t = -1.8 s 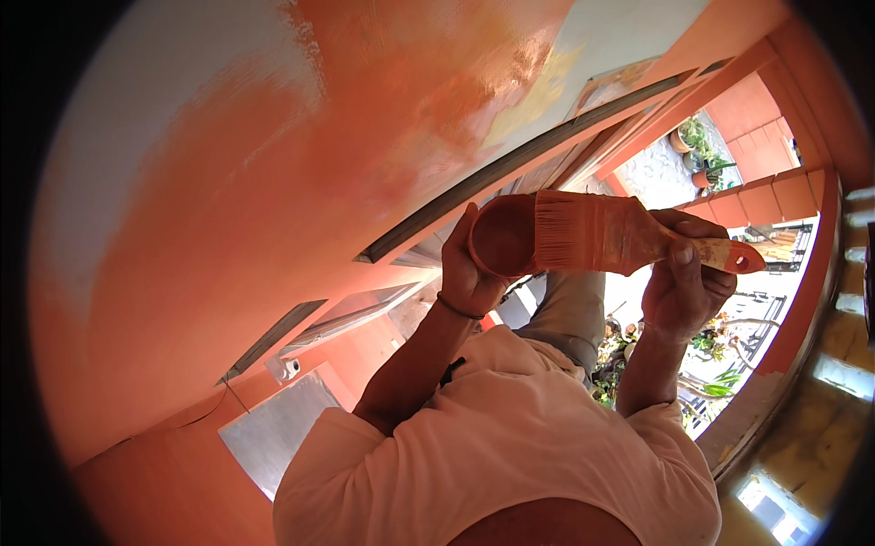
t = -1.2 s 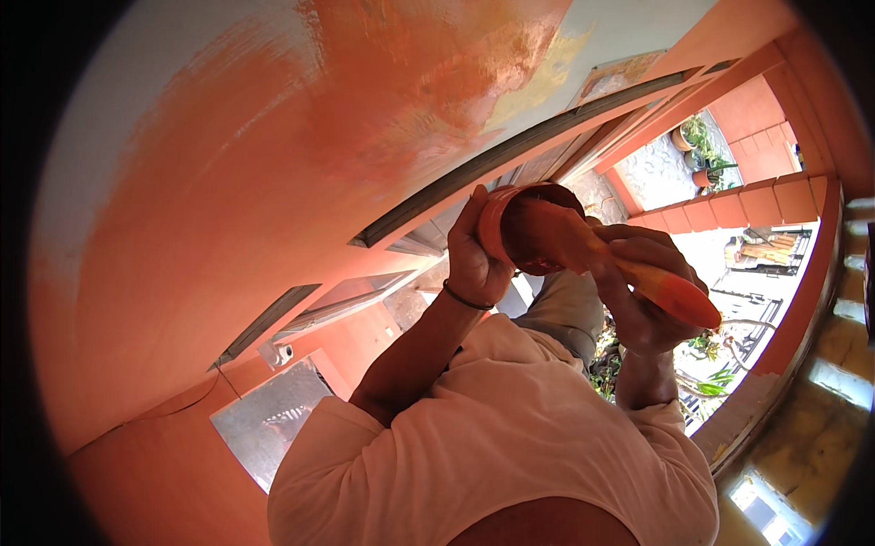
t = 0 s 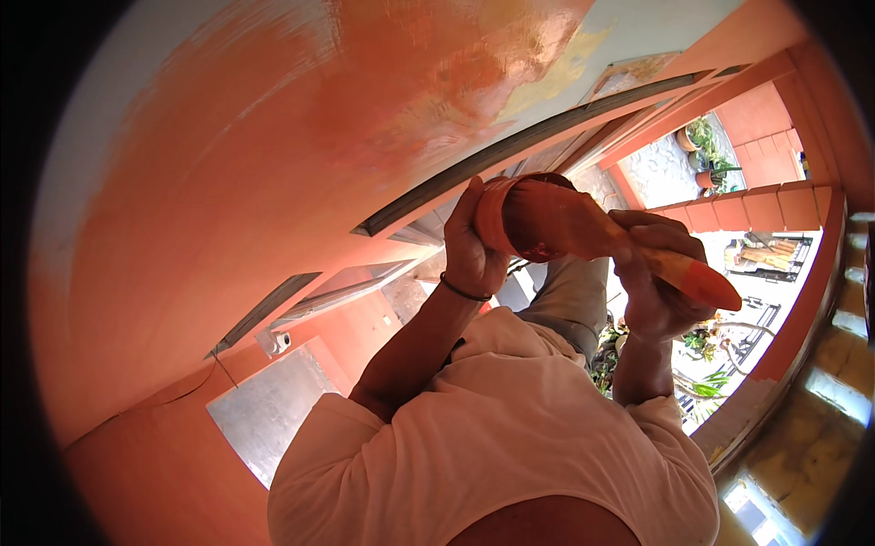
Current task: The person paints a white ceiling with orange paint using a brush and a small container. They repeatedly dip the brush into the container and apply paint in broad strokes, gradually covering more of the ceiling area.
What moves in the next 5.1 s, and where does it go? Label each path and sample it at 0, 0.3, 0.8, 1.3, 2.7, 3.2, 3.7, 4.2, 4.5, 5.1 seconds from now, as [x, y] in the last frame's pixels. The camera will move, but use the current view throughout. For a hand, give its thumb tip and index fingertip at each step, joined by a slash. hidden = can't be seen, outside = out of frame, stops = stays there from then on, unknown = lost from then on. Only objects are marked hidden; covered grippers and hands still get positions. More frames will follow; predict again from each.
wide paintbrush with orange-tipped handle: [610, 240] [617, 222] [615, 216] [597, 190] hidden hidden hidden hidden hidden hidden
small round paint container: [522, 217] [516, 209] [507, 207] [499, 206] [460, 246] [452, 255] stops
left hand: [466, 178]/[509, 173] [462, 173]/[506, 167] [458, 174]/[505, 163] [455, 174]/[500, 160] [406, 229]/[450, 210] [397, 239]/[444, 218] [398, 234]/[441, 215] [401, 231]/[446, 215] [398, 233]/[442, 215] [393, 233]/[436, 214]
right hand: [607, 245]/[628, 229] [638, 224]/[657, 209] [634, 253]/[658, 214] [654, 188]/[628, 175] unknown

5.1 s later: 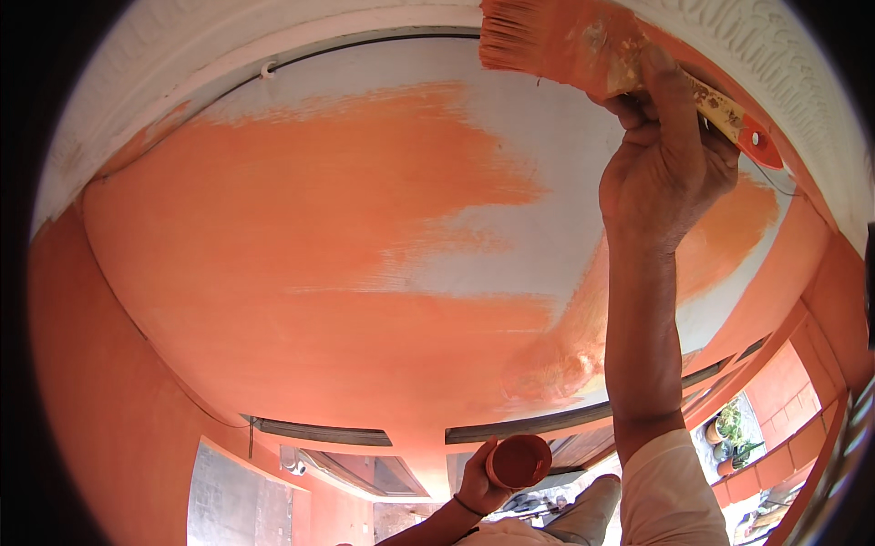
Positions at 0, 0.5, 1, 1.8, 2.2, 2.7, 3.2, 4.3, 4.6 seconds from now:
wide paintbrush with orange-tipped handle: [626, 66] [663, 81] [721, 118] [790, 195] [686, 177] [765, 194] [739, 185] [703, 177] [626, 171]
right hand: [664, 66]/[663, 57] [703, 95]/[691, 80] [743, 124]/[737, 117] [791, 180]/[799, 185] [664, 152]/[696, 154] [753, 190]/[779, 199] [719, 174]/[747, 179] [682, 172]/[707, 167] [619, 175]/[640, 162]

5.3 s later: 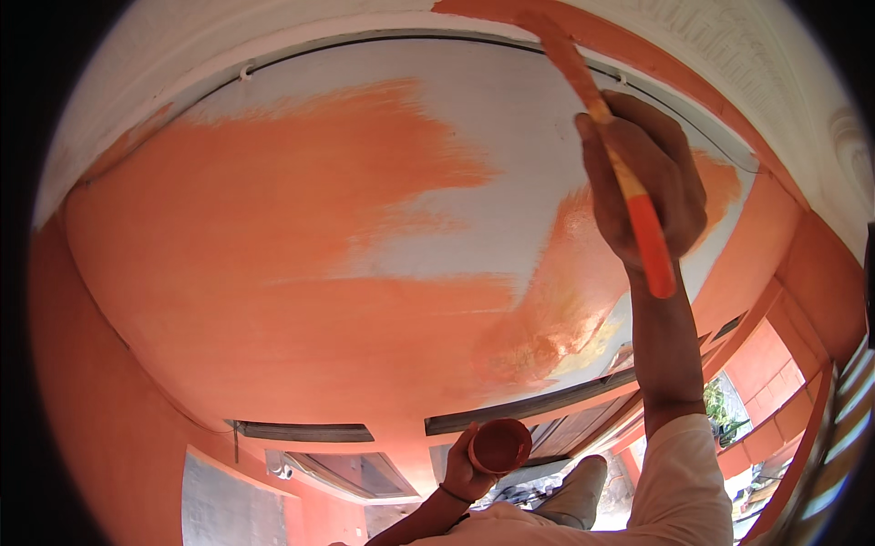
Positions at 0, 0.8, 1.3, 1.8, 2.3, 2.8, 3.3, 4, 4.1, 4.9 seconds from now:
wide paintbrush with orange-tipped handle: [603, 126] [701, 145] [744, 151] [765, 174] [788, 193] [757, 178] [764, 187] [750, 183] [756, 196] [784, 183]
left hand: [469, 423]/[500, 420] [466, 427]/[494, 425] [481, 431]/[510, 432] [491, 427]/[524, 432] [495, 421]/[530, 428] [498, 421]/[530, 430] [495, 424]/[527, 431] [490, 426]/[522, 432] [486, 426]/[519, 433] [489, 419]/[522, 427]
right hand: [577, 138]/[600, 119] [703, 143]/[731, 145] [757, 156]/[758, 152] [771, 174]/[773, 171] [789, 188]/[791, 190] [749, 165]/[756, 168] [761, 183]/[773, 186] [741, 177]/[752, 176] [750, 193]/[760, 194] [781, 177]/[783, 177]

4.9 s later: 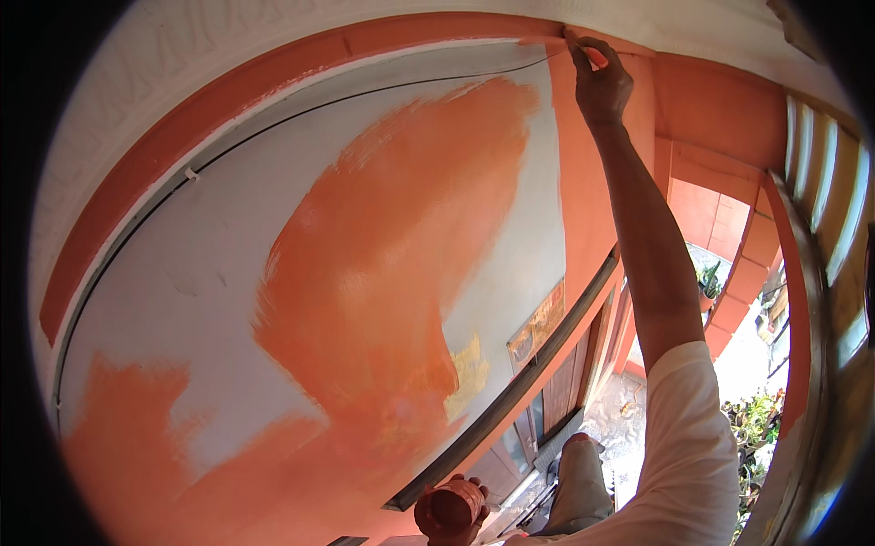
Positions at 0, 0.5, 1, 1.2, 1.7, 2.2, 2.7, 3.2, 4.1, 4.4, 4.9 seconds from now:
wide paintbrush with orange-tipped handle: [582, 48] [573, 50] [576, 60] [595, 55] [581, 43] [596, 45] [617, 43] [632, 47] [597, 54] [584, 56] [543, 97]
left hand: [420, 488]/[455, 478] [482, 502]/[467, 474] [437, 495]/[467, 474] [445, 488]/[470, 470] [439, 479]/[470, 463] [436, 479]/[465, 465] [445, 473]/[467, 462] [448, 473]/[467, 458] [443, 478]/[462, 473] [433, 486]/[460, 477] [419, 493]/[453, 484]
right hand: [574, 44]/[578, 42] [559, 47]/[565, 48] [571, 60]/[580, 51] [609, 51]/[609, 49] [591, 38]/[588, 36] [604, 36]/[605, 35] [614, 35]/[619, 39] [621, 38]/[632, 39] [585, 52]/[593, 51] [568, 53]/[577, 51] [538, 103]/[557, 92]

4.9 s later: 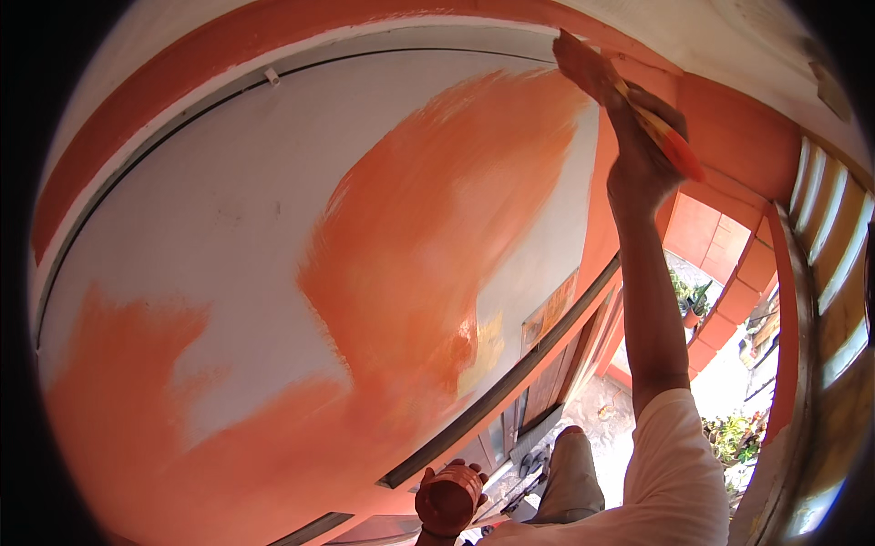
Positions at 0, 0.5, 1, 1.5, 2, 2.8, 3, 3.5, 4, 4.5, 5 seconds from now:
wide paintbrush with orange-tipped handle: [619, 96] [564, 406] [563, 429] [549, 450] [512, 489] [497, 488] [500, 490] [503, 482] [520, 466] [531, 469] [539, 476]
small round paint container: [448, 500] [458, 499] [466, 500] [481, 476] [492, 472] stops
left hand: [422, 470]/[458, 461] [427, 476]/[461, 469] [439, 477]/[471, 472] [452, 467]/[479, 455] [453, 455]/[478, 449] [446, 456]/[470, 450] [449, 458]/[472, 452] [453, 455]/[472, 450] [446, 452]/[469, 446] [450, 454]/[470, 449] [452, 455]/[475, 450]
right hand: [615, 100]/[631, 94] [587, 392]/[579, 398] [611, 420]/[590, 423] [600, 465]/[586, 452] [534, 504]/[527, 499] [521, 499]/[506, 497] [523, 496]/[507, 494] [524, 490]/[506, 489] [555, 483]/[546, 468] [574, 478]/[562, 463] [565, 493]/[567, 478]

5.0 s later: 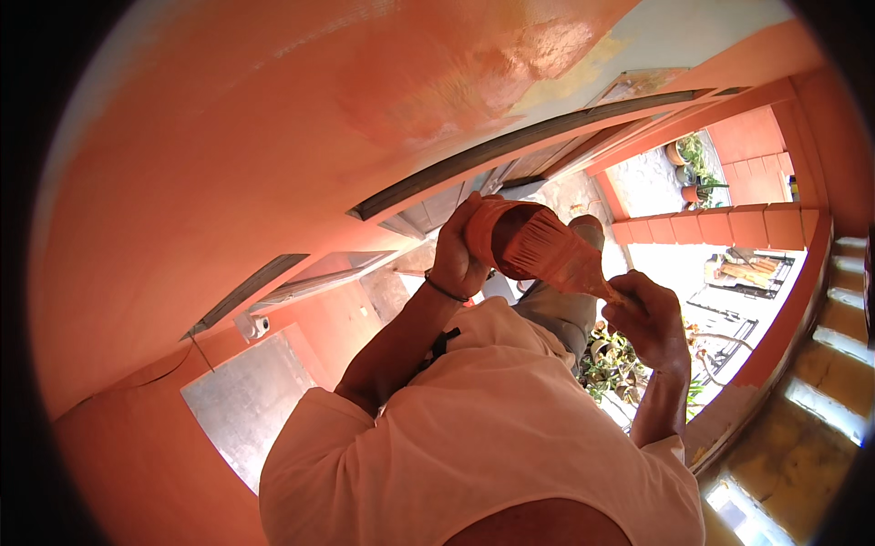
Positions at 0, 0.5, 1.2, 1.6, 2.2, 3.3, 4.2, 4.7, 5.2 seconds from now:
wide paintbrush with orange-tipped handle: [577, 269] [583, 262] [585, 256] [579, 250] [587, 216] hidden hidden hidden hidden
small round paint container: [509, 238] [508, 233] [508, 228] [507, 223] [495, 211] [495, 244] [487, 237] [487, 243] [474, 238]
left hand: [466, 194]/[499, 197] [465, 190]/[501, 193] [465, 190]/[502, 192] [465, 187]/[498, 187] [466, 172]/[507, 176] [459, 203]/[495, 207] [451, 197]/[489, 199] [449, 199]/[488, 203] [437, 197]/[473, 201]
right hand: [603, 310]/[607, 289] [609, 304]/[613, 282] [606, 295]/[613, 274] [603, 291]/[610, 271] [612, 238]/[634, 224] unknown

